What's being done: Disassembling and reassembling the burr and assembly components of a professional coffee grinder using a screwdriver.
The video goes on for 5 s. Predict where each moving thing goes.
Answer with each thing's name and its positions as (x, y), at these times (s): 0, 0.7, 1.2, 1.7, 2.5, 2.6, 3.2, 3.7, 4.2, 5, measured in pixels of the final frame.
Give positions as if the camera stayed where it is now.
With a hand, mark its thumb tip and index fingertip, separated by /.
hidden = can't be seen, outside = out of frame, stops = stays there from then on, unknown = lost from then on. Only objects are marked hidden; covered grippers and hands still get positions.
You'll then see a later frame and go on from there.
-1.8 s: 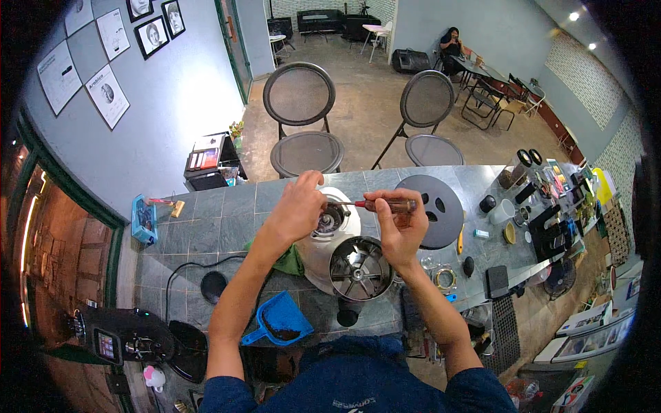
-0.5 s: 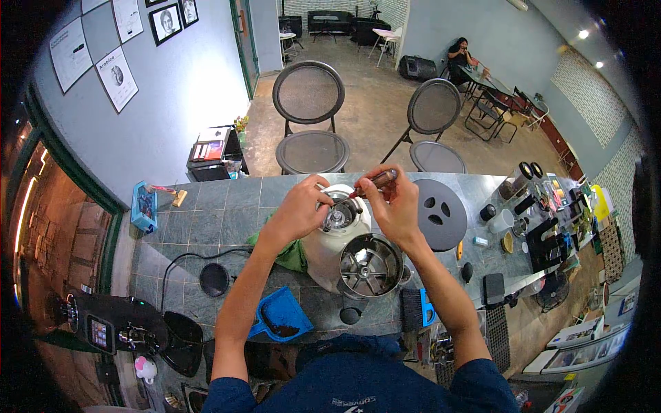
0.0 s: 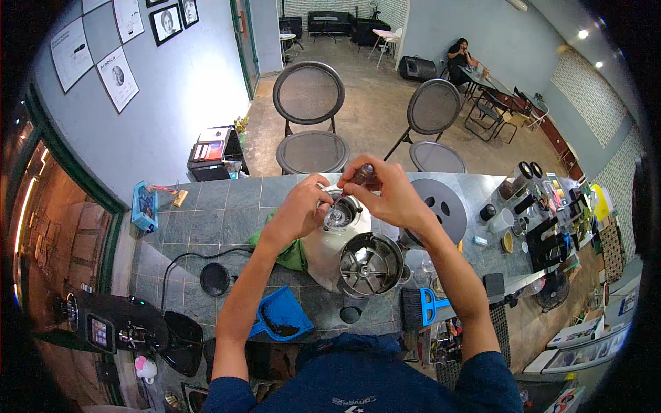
red-handled screwdriver: (360, 176) (334, 169) (340, 184) hidden hidden hidden hidden hidden (337, 197) hidden
left hand: (325, 208)/(331, 203) (339, 201)/(339, 192) (338, 198)/(339, 194) (337, 197)/(334, 191) (336, 201)/(337, 195) (336, 201)/(337, 196) (334, 200)/(334, 194) (335, 200)/(332, 197) (318, 201)/(319, 196) (323, 218)/(323, 207)
right hand: (347, 188)/(350, 177) (317, 180)/(332, 160) (325, 171)/(328, 156) (327, 170)/(328, 156) (319, 182)/(321, 168) (325, 178)/(326, 165) (319, 182)/(322, 167) (331, 180)/(329, 165) (327, 181)/(329, 175) (352, 201)/(354, 191)

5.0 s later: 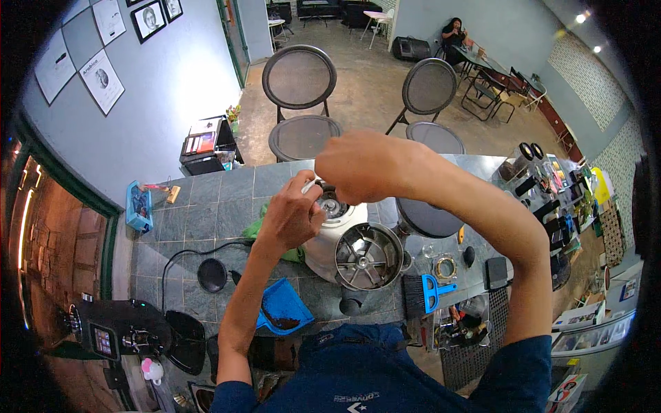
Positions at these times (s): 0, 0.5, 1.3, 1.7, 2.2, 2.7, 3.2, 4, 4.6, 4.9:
red-handled screwdriver: hidden hidden (307, 175) (445, 211) (511, 233) (459, 273) stops
silver upper burr carrier: (407, 260) (407, 260) (407, 260) (407, 260) (407, 260) (407, 260) (407, 260) (423, 267) (386, 296) (359, 265)
left hand: (316, 208)/(316, 197) (318, 210)/(318, 196) (319, 211)/(318, 197) (320, 214)/(321, 192) (364, 271)/(356, 268) (365, 280)/(362, 274) (358, 294)/(322, 257) (345, 298)/(321, 269) (400, 322)/(374, 263) (371, 279)/(348, 239)
right hand: (345, 190)/(347, 180) (346, 188)/(347, 182) (348, 182)/(348, 171) (354, 191)/(359, 177) (509, 251)/(506, 242) (459, 278)/(463, 274) (454, 272)/(460, 267) (413, 279)/(431, 250) (421, 291)/(379, 269) (374, 295)/(389, 232)

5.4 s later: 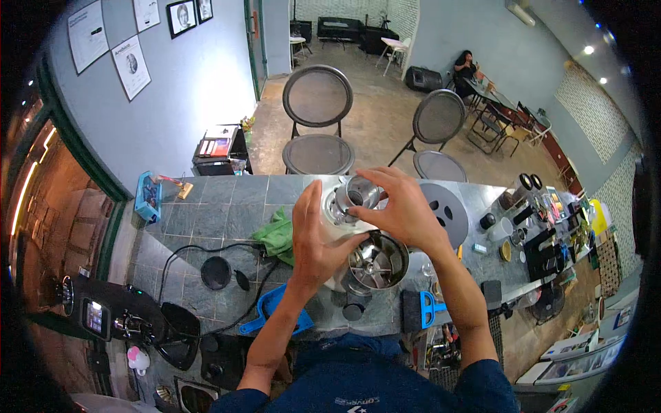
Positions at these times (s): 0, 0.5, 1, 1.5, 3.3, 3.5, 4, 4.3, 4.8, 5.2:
silver upper burr carrier: (358, 194) (347, 200) (346, 203) (346, 204) (342, 213) (344, 211) (347, 206) stops
left hand: (359, 236)/(321, 186) (357, 236)/(314, 189) (357, 235)/(316, 191) (331, 216)/(316, 186) (303, 205)/(320, 198) (305, 208)/(322, 201) (304, 208)/(317, 203) (298, 204)/(313, 196) (297, 205)/(313, 196) (303, 205)/(316, 196)
right hand: (356, 211)/(360, 172) (342, 210)/(350, 185) (341, 212)/(350, 192) (342, 218)/(346, 187) (304, 176)/(312, 155) (298, 194)/(313, 183) (297, 199)/(312, 185) (396, 180)/(392, 173) (437, 295)/(453, 276) (435, 295)/(448, 281)

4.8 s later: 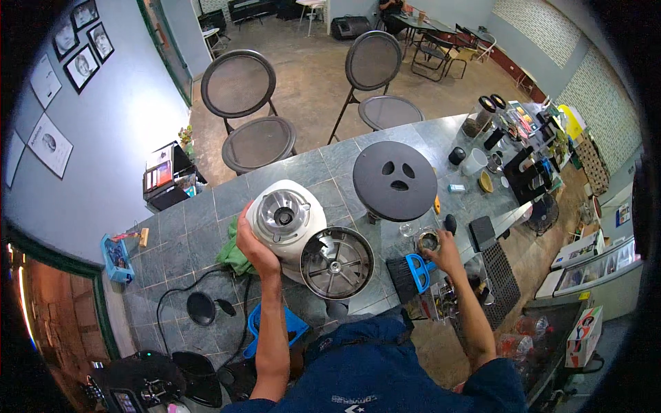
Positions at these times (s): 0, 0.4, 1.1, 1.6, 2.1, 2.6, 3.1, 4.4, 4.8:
brass adjustment ring: (428, 243) (429, 241) (456, 235) (272, 219) (283, 199) (287, 204) (288, 206) (284, 209) (284, 210)
left hand: (238, 221)/(253, 202) (243, 219)/(256, 202) (310, 277)/(267, 235) (304, 250)/(215, 200) (313, 218)/(234, 185) (317, 222)/(244, 196) (303, 235)/(235, 209) (277, 230)/(228, 207) (296, 238)/(238, 202)
right hand: (425, 251)/(437, 226) (425, 250)/(434, 231) (471, 248)/(460, 219) (304, 240)/(290, 193) (318, 215)/(294, 168) (329, 207)/(299, 174) (336, 205)/(298, 165) (334, 210)/(305, 163) (333, 204)/(307, 149)

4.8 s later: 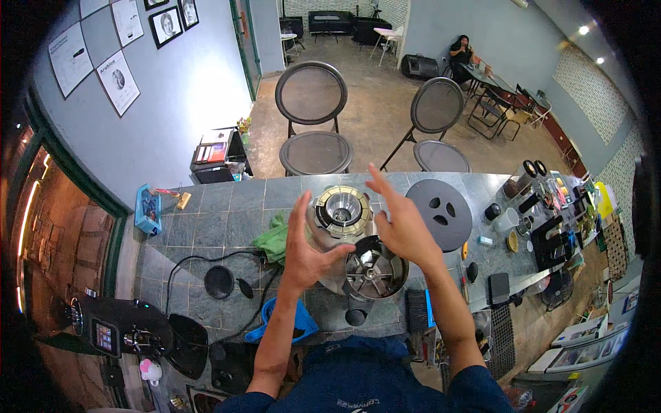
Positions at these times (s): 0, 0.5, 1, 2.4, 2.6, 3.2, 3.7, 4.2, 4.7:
brass adjustment ring: (342, 211) (342, 209) (339, 209) (334, 223) (337, 222) (335, 216) (328, 214) (335, 218) (333, 218)
left hand: (342, 239)/(299, 194) (340, 242)/(297, 200) (330, 240)/(291, 199) (351, 257)/(303, 200) stops
right hand: (384, 217)/(376, 165) (375, 215)/(367, 167) (358, 230)/(354, 173) (309, 221)/(347, 203) (307, 216)/(348, 202) (341, 240)/(329, 192) (326, 228)/(338, 194) (309, 219)/(357, 206) (306, 224)/(348, 206)

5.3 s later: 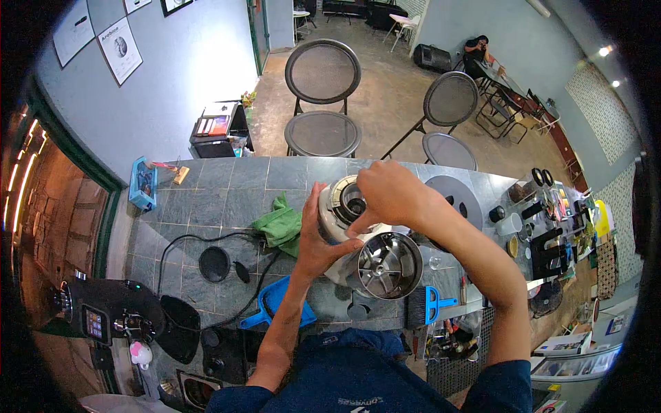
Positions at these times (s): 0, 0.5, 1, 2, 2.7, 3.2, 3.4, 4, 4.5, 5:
right hand: (358, 233)/(369, 193) (361, 234)/(373, 197) (363, 242)/(336, 176) (358, 237)/(329, 188) (368, 235)/(325, 193) (362, 237)/(343, 178) (369, 227)/(346, 181) (355, 240)/(339, 182) (363, 242)/(334, 188) (352, 241)/(333, 183)

